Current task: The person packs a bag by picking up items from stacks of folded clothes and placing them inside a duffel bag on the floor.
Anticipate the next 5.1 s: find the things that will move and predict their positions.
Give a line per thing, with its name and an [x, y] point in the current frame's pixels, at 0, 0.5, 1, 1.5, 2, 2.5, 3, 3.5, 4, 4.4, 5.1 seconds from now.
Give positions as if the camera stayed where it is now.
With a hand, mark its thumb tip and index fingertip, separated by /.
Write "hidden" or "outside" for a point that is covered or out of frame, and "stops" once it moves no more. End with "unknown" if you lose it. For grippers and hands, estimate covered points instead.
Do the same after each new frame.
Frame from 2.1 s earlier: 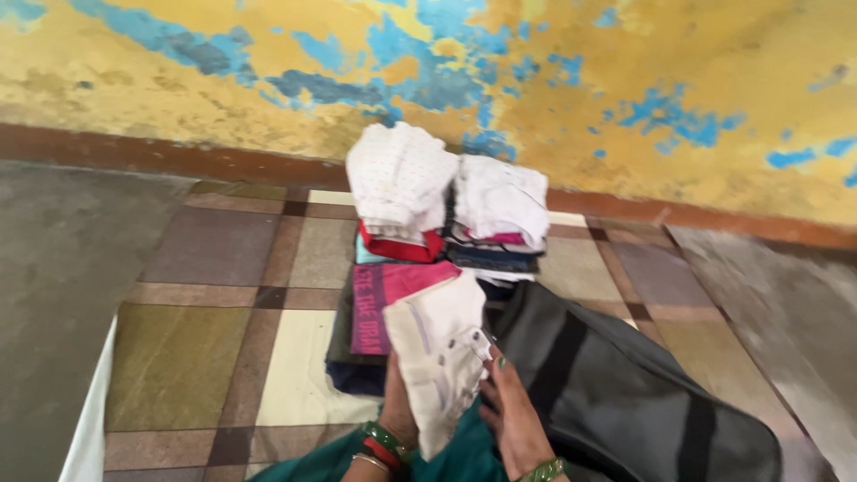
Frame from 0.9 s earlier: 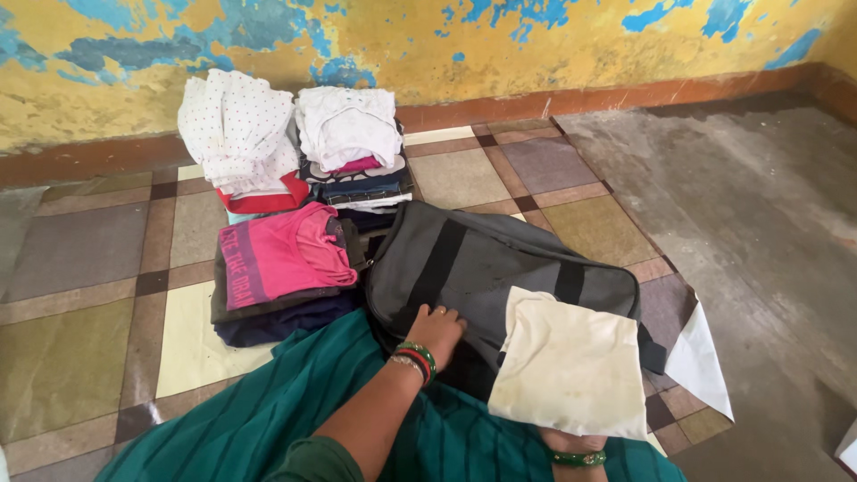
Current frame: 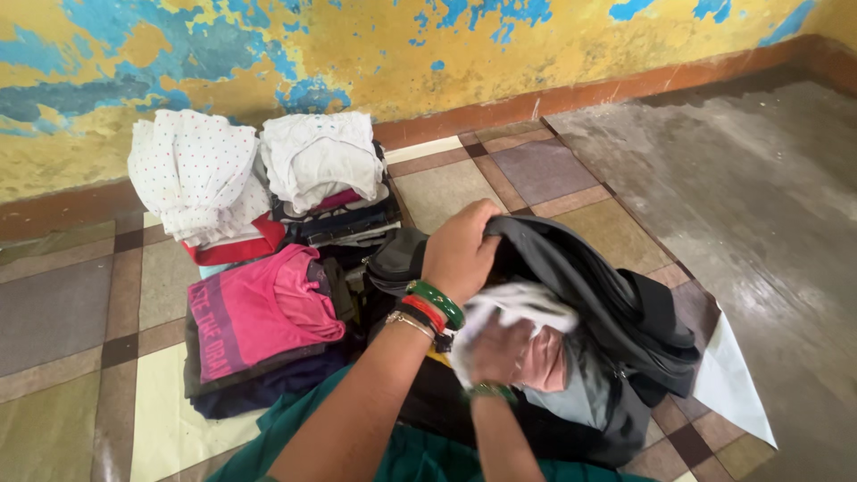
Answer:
gray duffel bag: [562, 321] [535, 300] [520, 296] [508, 307] [481, 362] [469, 363] [380, 425] [380, 425] [380, 425] [380, 425] [513, 330]
folded cream garment: [509, 315] [456, 349] [489, 307] [490, 309] hidden hidden hidden hidden hidden hidden hidden
pink printed T-shirt: [264, 311] [264, 311] [264, 311] [264, 311] [264, 311] [264, 311] [283, 298] [287, 292] [380, 310] [490, 377] [602, 419]
left hand: [497, 236]/[496, 218] [492, 241]/[491, 220] [492, 249]/[491, 230] [491, 264]/[490, 245] [478, 301]/[475, 287] [464, 375]/[470, 358] [223, 327]/[190, 335] [241, 303]/[235, 299] [351, 395]/[357, 357] [445, 467]/[438, 422] [491, 371]/[497, 358]
right hand: [484, 314]/[493, 299] [440, 311]/[458, 290] [415, 328]/[419, 306] [436, 354]/[430, 335] [438, 384]/[428, 364] [489, 386]/[498, 349] [451, 398]/[465, 356] [432, 389]/[443, 347] [382, 320]/[375, 301] [491, 347]/[467, 328] [659, 383]/[633, 358]

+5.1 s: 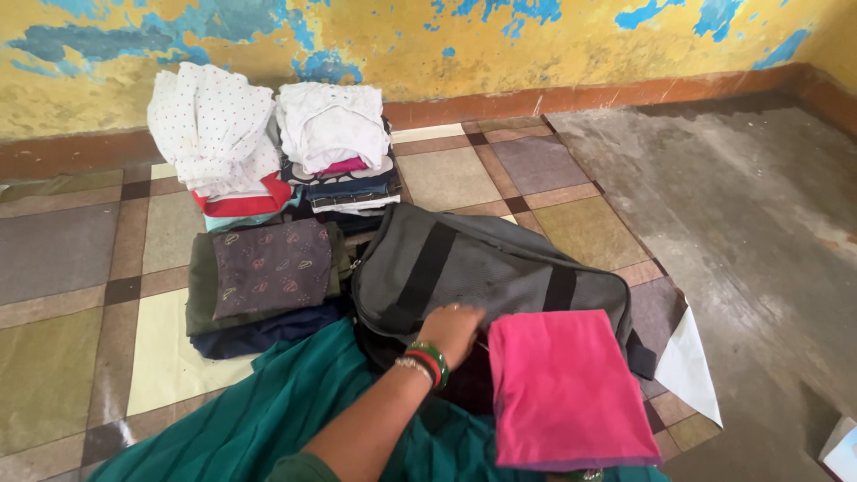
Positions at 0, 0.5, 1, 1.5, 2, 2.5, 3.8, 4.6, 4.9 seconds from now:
gray duffel bag: [495, 288] [540, 274] [536, 283] [533, 285] [526, 286] [527, 289] [493, 289] stops
pink printed T-shirt: [568, 388] [541, 389] [511, 309] [495, 335] [503, 325] [506, 328] hidden hidden hidden
left hand: [472, 335]/[477, 324] [514, 207]/[512, 197] [507, 211]/[508, 204] [506, 220]/[503, 214] [503, 229]/[501, 224] [504, 236]/[500, 229] [463, 344]/[464, 333] [264, 282]/[236, 289] [261, 273]/[246, 264]
right hand: [619, 348]/[598, 330] [588, 347]/[587, 346] [474, 305]/[497, 291] [494, 292]/[503, 276] [522, 319]/[546, 320] [552, 312]/[562, 311] [479, 354]/[491, 317] [439, 366]/[450, 334] [429, 349]/[445, 325]

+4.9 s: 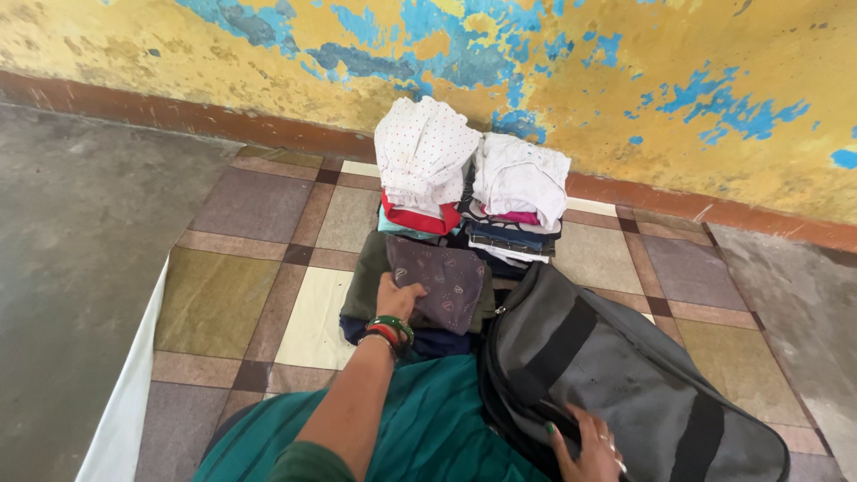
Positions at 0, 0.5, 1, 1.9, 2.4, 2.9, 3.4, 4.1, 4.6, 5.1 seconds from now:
gray duffel bag: [619, 386] [619, 386] [619, 386] [619, 386] [618, 390] [608, 388] [632, 400] [608, 388] [616, 383] [628, 403]
purple-brown patterned garment: [437, 281] [450, 326] [466, 368] [660, 471] outside outside outside outside [728, 474] [660, 479]
left hand: [425, 288]/[413, 274] [440, 339]/[433, 322] [448, 343]/[462, 345] outside outside/[665, 478] [627, 472]/[653, 468] [749, 378]/[754, 365] [767, 408]/[772, 402] [768, 409]/[773, 396] [759, 417]/[767, 404]
right hand: [552, 426]/[572, 409] [464, 366]/[457, 316] [482, 438]/[484, 381] [708, 470]/[648, 427] outside outside outside [723, 462]/[745, 468] [765, 453]/[752, 431] outside

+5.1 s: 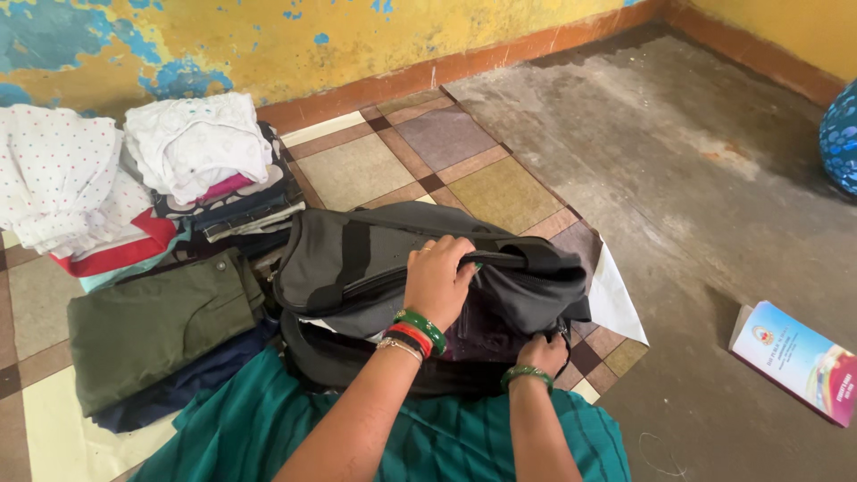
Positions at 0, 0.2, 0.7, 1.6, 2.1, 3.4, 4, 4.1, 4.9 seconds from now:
gray duffel bag: [428, 295] [430, 300] [427, 296] [426, 283] [449, 292] stops
olive green trousers: [166, 327] [166, 327] [166, 327] [166, 327] [166, 327] [132, 324] [235, 415] [259, 411] [484, 376]
left hand: [474, 265]/[473, 252] [472, 263]/[470, 253] [467, 277]/[464, 266] [425, 341]/[423, 332] [262, 354]/[246, 334] [86, 385]/[79, 366] outside/[107, 452] outside/[123, 452] [358, 376]/[353, 367]
right hand: [540, 341]/[541, 334] [502, 334]/[504, 318] [479, 308]/[494, 290] [445, 350]/[451, 313] [420, 377]/[426, 352] [242, 338]/[252, 348] [287, 391]/[290, 359] [308, 399]/[307, 362] [514, 380]/[501, 362]

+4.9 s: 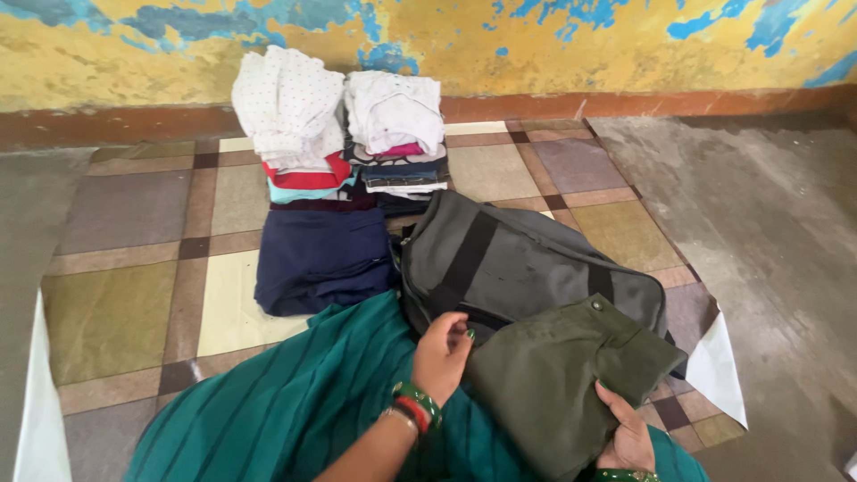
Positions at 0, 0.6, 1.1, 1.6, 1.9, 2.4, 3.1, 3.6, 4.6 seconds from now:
gray duffel bag: [529, 274] [537, 280] [535, 282] [538, 280] [536, 278] [533, 279] [532, 287] [542, 285] [556, 288]
olive green trousers: [565, 382] [592, 382] [631, 389] [606, 388] [603, 385] [585, 373] [588, 393] [522, 390] [519, 322]
left hand: [469, 329]/[465, 321] [442, 294]/[454, 276] [438, 260]/[442, 251] [482, 179]/[475, 166] [469, 227]/[499, 211] [516, 218]/[506, 241] [482, 296]/[487, 292] [510, 207]/[519, 199] [502, 224]/[542, 212]
right hand: [603, 388]/[590, 371] [629, 395]/[614, 379] [673, 403]/[658, 381] [656, 406]/[637, 384] [652, 409]/[634, 390] [634, 384]/[621, 364] [640, 409]/[623, 391] [593, 397]/[573, 384] [536, 337]/[524, 331]

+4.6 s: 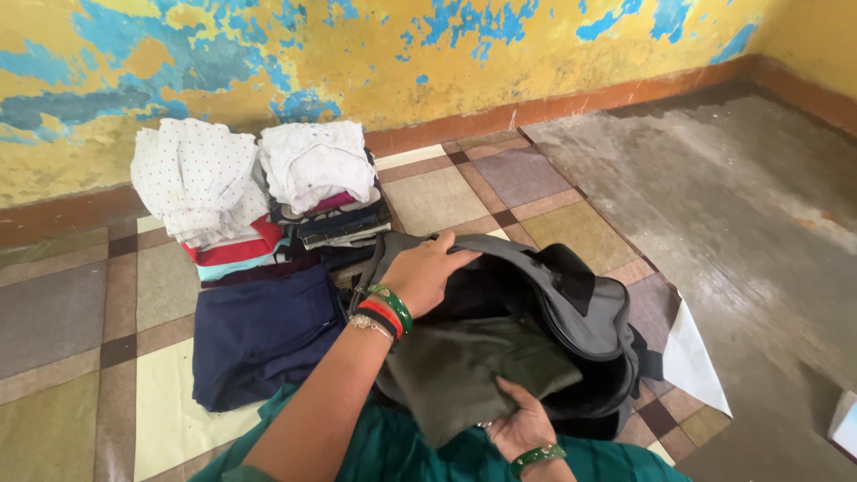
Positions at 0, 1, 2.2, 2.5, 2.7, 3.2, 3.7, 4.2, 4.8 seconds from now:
gray duffel bag: [516, 315] [503, 334] [519, 325] [522, 325] [482, 320] [494, 300] stops
olive green trousers: [479, 368] [472, 311] hidden hidden hidden hidden hidden hidden hidden
navy blue trousers: [265, 335] [265, 335] [265, 335] [265, 335] [265, 335] [265, 335] [247, 338] [250, 318] [193, 397]
left hand: [437, 273]/[476, 252] [436, 284]/[473, 260] [432, 364]/[470, 338] [420, 404]/[439, 376] [381, 403]/[399, 379] [238, 383]/[206, 371] [198, 384]/[193, 392] [216, 366]/[209, 360] [143, 403]/[199, 353]
right hand: [501, 381]/[488, 375] [438, 286]/[423, 283] [448, 396]/[447, 364] [466, 395]/[464, 363] [426, 395]/[418, 369] [365, 390]/[357, 361] [254, 415]/[240, 360] [247, 375]/[248, 317] [238, 449]/[180, 412]

